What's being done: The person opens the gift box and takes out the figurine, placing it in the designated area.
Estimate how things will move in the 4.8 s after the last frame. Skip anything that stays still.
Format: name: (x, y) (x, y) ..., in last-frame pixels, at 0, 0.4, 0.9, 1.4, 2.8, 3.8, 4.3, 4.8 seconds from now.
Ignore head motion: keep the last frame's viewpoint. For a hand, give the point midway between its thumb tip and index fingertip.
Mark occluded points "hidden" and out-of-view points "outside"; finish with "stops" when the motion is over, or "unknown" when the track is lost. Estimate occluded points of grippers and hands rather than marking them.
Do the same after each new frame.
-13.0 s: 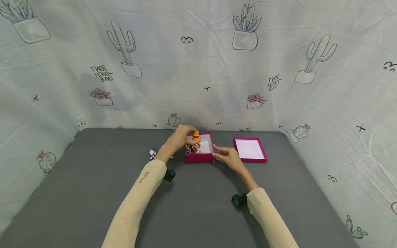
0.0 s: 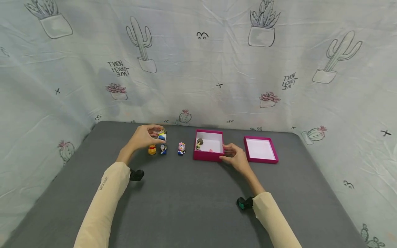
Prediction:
blue and yellow figurine with white base: (162, 136) (151, 138) (142, 141) (140, 146) (138, 150) stops
left hand: (162, 136) (151, 137) (141, 141) (139, 146) (136, 150) (134, 150) (137, 132) (174, 125)

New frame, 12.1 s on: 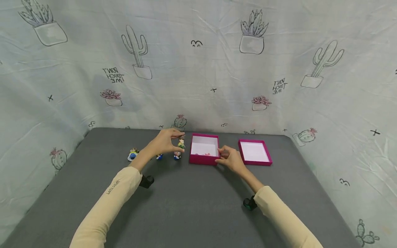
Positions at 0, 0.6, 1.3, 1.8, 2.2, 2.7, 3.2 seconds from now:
brown-haired figurine in green: (181, 143) (172, 164) (176, 171) stops
left hand: (182, 143) (172, 165) (176, 173) (177, 172) (175, 174) stops

